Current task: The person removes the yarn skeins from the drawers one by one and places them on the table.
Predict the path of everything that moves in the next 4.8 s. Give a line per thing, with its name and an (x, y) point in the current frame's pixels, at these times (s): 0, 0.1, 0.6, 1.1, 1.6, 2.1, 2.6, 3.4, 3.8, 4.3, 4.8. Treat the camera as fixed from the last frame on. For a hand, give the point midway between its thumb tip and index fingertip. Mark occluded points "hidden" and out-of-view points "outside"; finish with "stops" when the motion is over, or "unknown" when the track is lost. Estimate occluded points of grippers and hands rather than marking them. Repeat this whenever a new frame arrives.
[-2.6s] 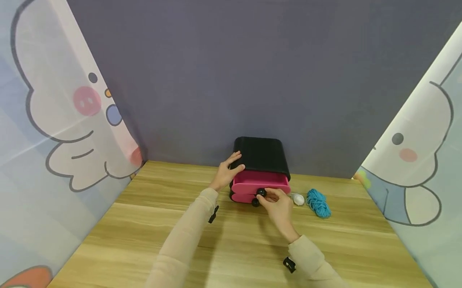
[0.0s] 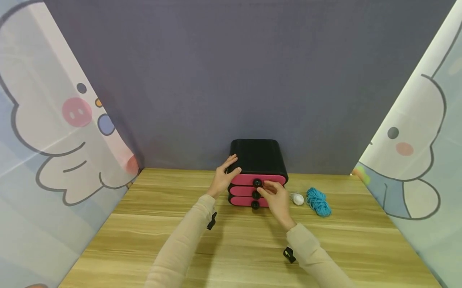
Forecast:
pink middle drawer with black knob: (256, 192) (256, 192) (256, 192) (256, 191) (256, 192) (256, 192) (257, 196) (257, 200) (257, 203) stops
right hand: (261, 188) (262, 190) (259, 197) (257, 198) (256, 197) (256, 197) (256, 202) (256, 210) (257, 213) (256, 213) (257, 217)

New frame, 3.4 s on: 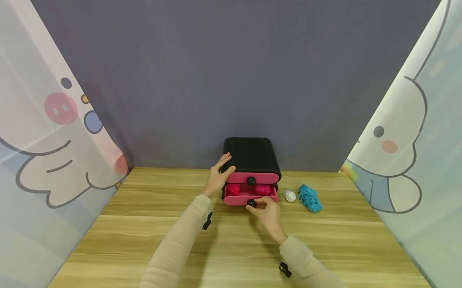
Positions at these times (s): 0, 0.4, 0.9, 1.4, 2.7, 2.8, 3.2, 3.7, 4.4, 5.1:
pink middle drawer with black knob: (251, 198) (252, 201) (251, 201) (251, 204) (252, 208) stops
right hand: (250, 208) (251, 211) (251, 211) (251, 214) (252, 220) (253, 220) (258, 219) (267, 201) (262, 195) (257, 195)

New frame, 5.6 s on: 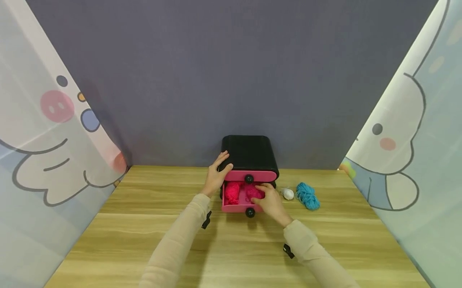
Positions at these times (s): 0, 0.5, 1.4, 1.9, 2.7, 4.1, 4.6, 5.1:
magenta yarn skein: (254, 192) (251, 193) (252, 193) (252, 192) (253, 192) (294, 193) (318, 193) (329, 192)
right hand: (253, 196) (250, 194) (250, 195) (251, 194) (253, 192) (298, 194) (323, 193) (334, 194)

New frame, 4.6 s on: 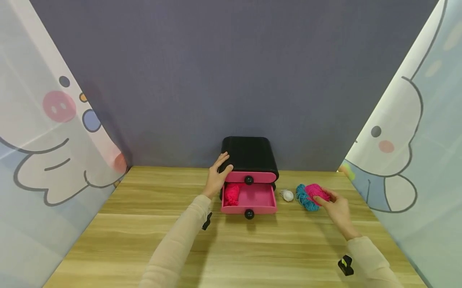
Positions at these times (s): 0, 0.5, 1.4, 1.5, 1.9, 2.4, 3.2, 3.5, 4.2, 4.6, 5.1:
magenta yarn skein: (317, 194) (329, 193) (321, 198) stops
right hand: (322, 194) (333, 195) (326, 201) (325, 201) (324, 201) (324, 202) (330, 187) (325, 175) (292, 180) (266, 194) (249, 197)

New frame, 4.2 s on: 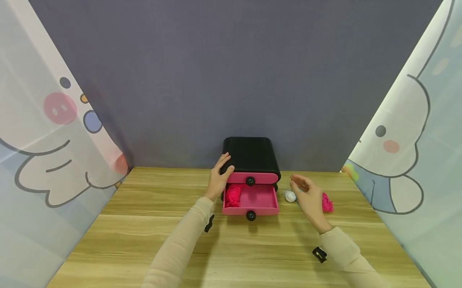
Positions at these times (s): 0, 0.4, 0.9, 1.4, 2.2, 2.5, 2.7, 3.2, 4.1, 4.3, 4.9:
right hand: (294, 181) (268, 195) (251, 198) (244, 195) (233, 194) (231, 194) (231, 196) (237, 196) stops

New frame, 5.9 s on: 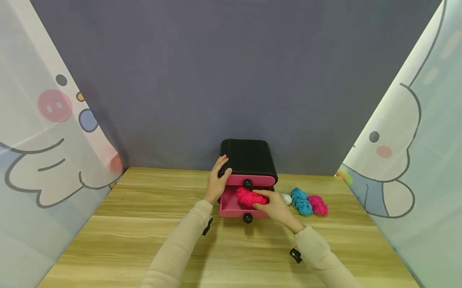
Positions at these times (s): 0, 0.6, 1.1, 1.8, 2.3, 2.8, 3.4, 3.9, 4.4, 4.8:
bright red yarn skein: (252, 198) (261, 197) (272, 199) (292, 199) (317, 199) (334, 199) (334, 206) stops
right hand: (253, 201) (264, 201) (277, 202) (297, 203) (322, 202) (341, 204) (341, 212) (339, 214) (341, 214) (348, 211)

